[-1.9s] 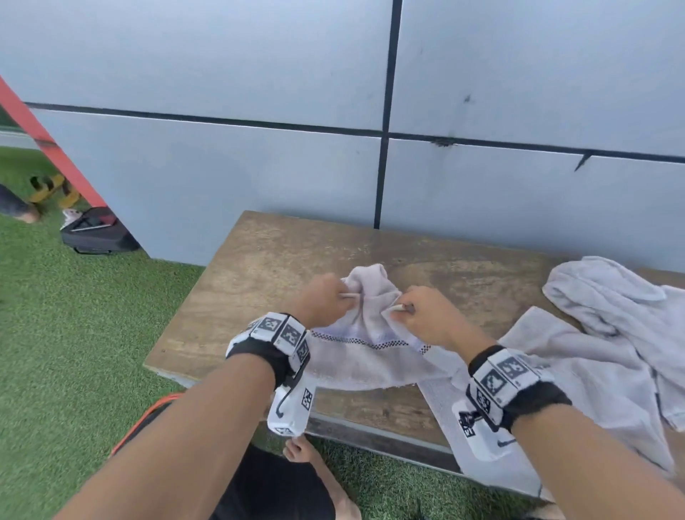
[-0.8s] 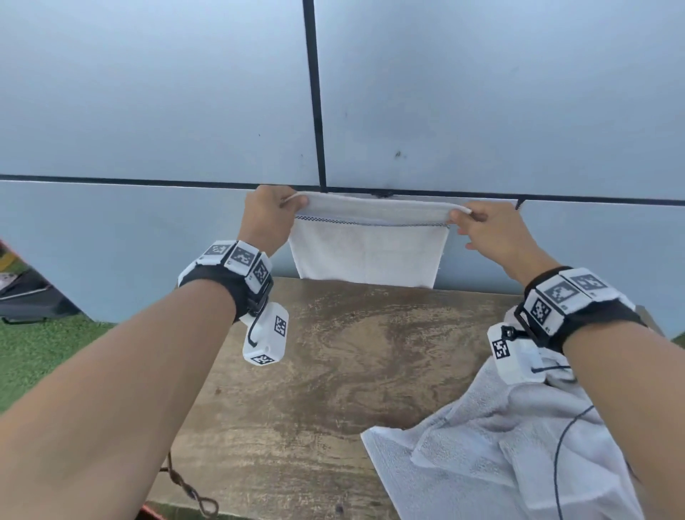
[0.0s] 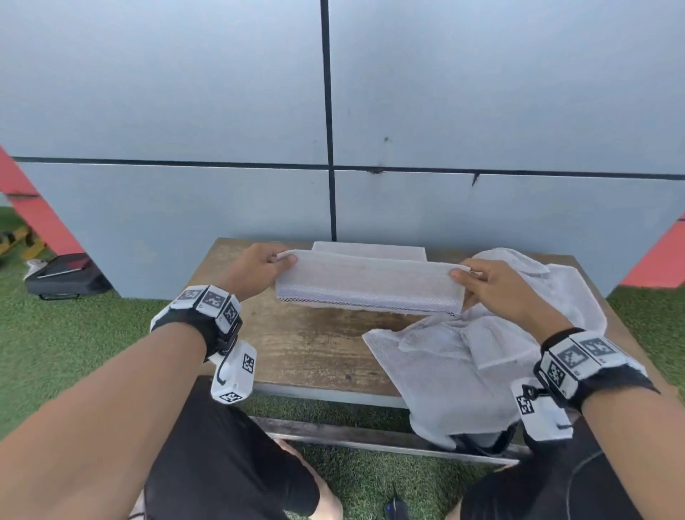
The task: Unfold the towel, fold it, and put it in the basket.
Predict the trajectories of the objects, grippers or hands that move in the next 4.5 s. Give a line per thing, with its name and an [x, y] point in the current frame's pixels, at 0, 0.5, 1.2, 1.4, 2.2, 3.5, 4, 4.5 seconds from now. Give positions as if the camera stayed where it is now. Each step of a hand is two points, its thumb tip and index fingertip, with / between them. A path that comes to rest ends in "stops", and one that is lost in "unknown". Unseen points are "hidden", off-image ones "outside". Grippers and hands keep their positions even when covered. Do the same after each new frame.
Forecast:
white towel with checkered stripe: [369, 281] [370, 311] [368, 283] [370, 291] [369, 274] [333, 199] [329, 325] [326, 315]
left hand: [293, 257]/[291, 270] [290, 300]/[295, 305] [316, 228]/[314, 235] [323, 233]/[321, 240] [316, 240]/[314, 239] [247, 158]/[246, 153] [257, 327]/[256, 320] [256, 292]/[253, 297]
right hand: [452, 271]/[450, 283] [450, 304]/[446, 318] [424, 233]/[436, 238] [419, 241]/[424, 246] [427, 228]/[419, 224] [418, 158]/[416, 152] [412, 320]/[409, 316] [383, 277]/[381, 276]

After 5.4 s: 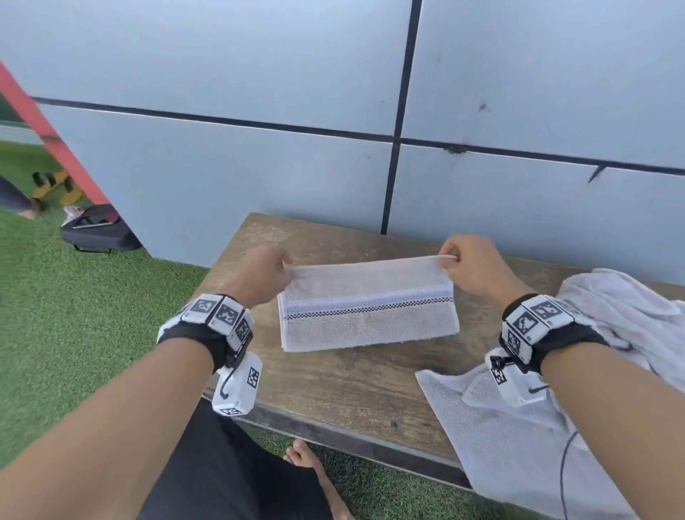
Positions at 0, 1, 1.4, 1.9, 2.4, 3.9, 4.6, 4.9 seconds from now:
white towel with checkered stripe: [368, 305] [371, 329] [368, 333] [366, 328] [366, 328] [376, 346] [372, 392] [368, 376]
left hand: [285, 271]/[289, 269] [284, 344]/[276, 357] [284, 351]/[275, 349] [365, 316]/[363, 289] [343, 315]/[336, 288] [353, 400]/[360, 388] [341, 365]/[343, 384] [337, 333]/[335, 339]
right hand: [443, 259]/[442, 262] [458, 335]/[468, 347] [455, 355]/[466, 349] [372, 322]/[374, 293] [402, 323]/[410, 295] [443, 423]/[402, 365] [407, 387]/[398, 376] [397, 364]/[390, 349]

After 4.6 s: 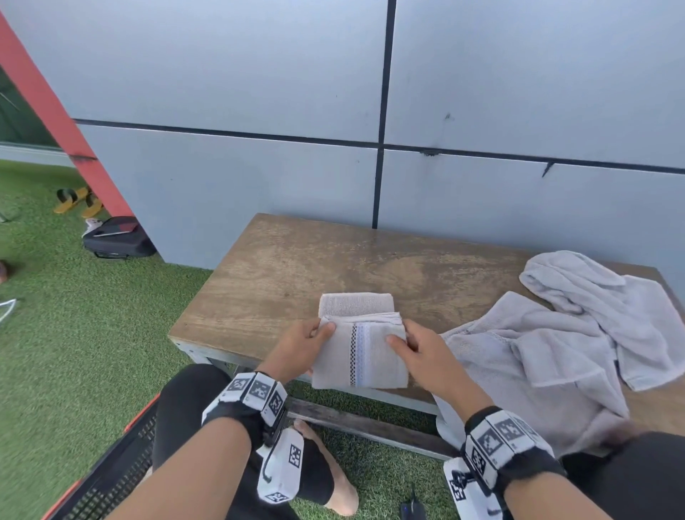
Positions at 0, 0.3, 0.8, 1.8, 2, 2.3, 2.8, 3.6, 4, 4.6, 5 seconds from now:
white towel with checkered stripe: [360, 343] [357, 332] [358, 325] [357, 311] [357, 311] [357, 311] [363, 321] [248, 291] [44, 452] outside outside
left hand: [333, 320]/[335, 337] [330, 294]/[328, 303] [330, 296]/[323, 296] [347, 309]/[334, 289] [348, 316]/[330, 290] [347, 317]/[330, 290] [350, 325]/[321, 310] [223, 310]/[218, 290] outside outside outside
right hand: [387, 334]/[380, 328] [380, 320]/[374, 308] [383, 306]/[388, 315] [364, 313]/[370, 306] [357, 322]/[364, 295] [358, 322]/[368, 294] [376, 325]/[368, 306] [279, 286]/[272, 257] [60, 427]/[48, 395] [129, 518]/[130, 507] [122, 510]/[123, 490]

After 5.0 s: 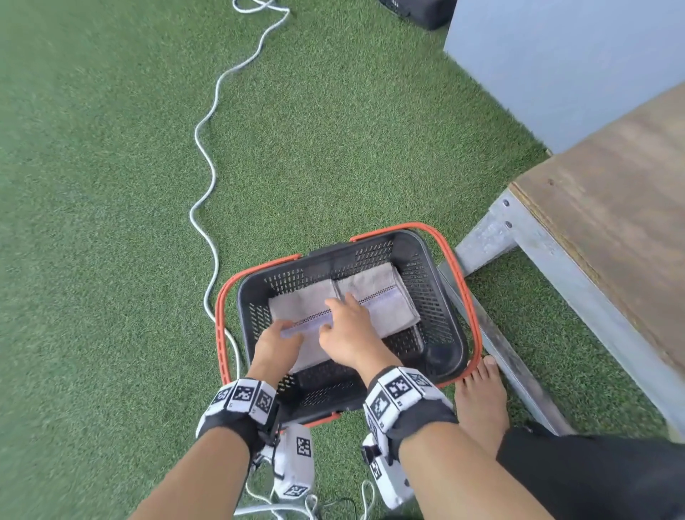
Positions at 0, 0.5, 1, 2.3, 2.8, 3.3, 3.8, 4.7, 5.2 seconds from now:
white towel with checkered stripe: [306, 322] [324, 332] [324, 332] hidden hidden hidden hidden hidden hidden
left hand: [297, 336]/[294, 323] [314, 300]/[317, 298] outside outside unknown
right hand: [326, 324]/[328, 299] [321, 267]/[318, 255] unknown

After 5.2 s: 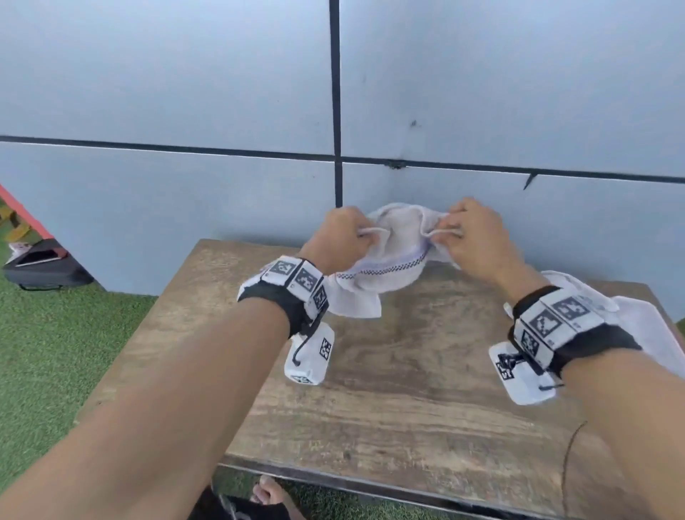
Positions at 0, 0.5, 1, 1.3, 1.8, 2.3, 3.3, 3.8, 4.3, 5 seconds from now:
white towel with checkered stripe: [385, 257] [391, 199] [383, 208] [384, 227] [394, 300] [392, 420] [385, 376] stops
left hand: [368, 237]/[360, 249] [334, 157]/[335, 174] [308, 174]/[316, 184] [302, 199]/[306, 212] [290, 282]/[271, 303] [279, 401]/[272, 403] [312, 282]/[304, 296] [326, 289]/[319, 291] [330, 300]/[320, 300] [305, 283]/[301, 283]
right hand: [433, 236]/[435, 237] [462, 159]/[464, 160] [479, 168]/[477, 174] [486, 205]/[485, 208] [510, 296]/[514, 310] [539, 434]/[540, 451] [474, 297]/[476, 309] [452, 300]/[452, 301] [454, 311]/[455, 312] [482, 300]/[477, 303]

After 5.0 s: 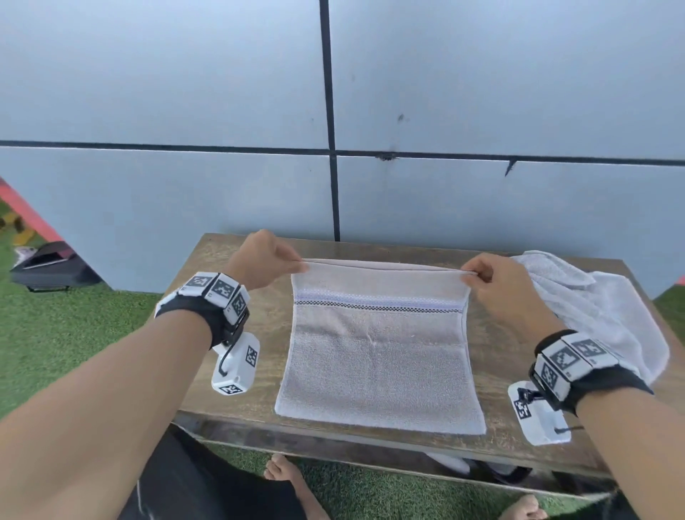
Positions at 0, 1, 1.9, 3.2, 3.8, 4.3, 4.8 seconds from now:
white towel with checkered stripe: [380, 345] [383, 350] [384, 327] [384, 363] [385, 346] [386, 360] [385, 408]
left hand: [306, 265]/[301, 265] [299, 264]/[288, 266] [283, 237]/[285, 240] [294, 333]/[287, 343] [311, 304]/[309, 303] [308, 317]/[305, 320] [299, 355]/[296, 349]
right hand: [467, 275]/[463, 278] [498, 281]/[495, 280] [496, 242]/[489, 244] [474, 337]/[473, 344] [460, 313]/[456, 313] [460, 327]/[462, 330] [470, 372]/[470, 375]

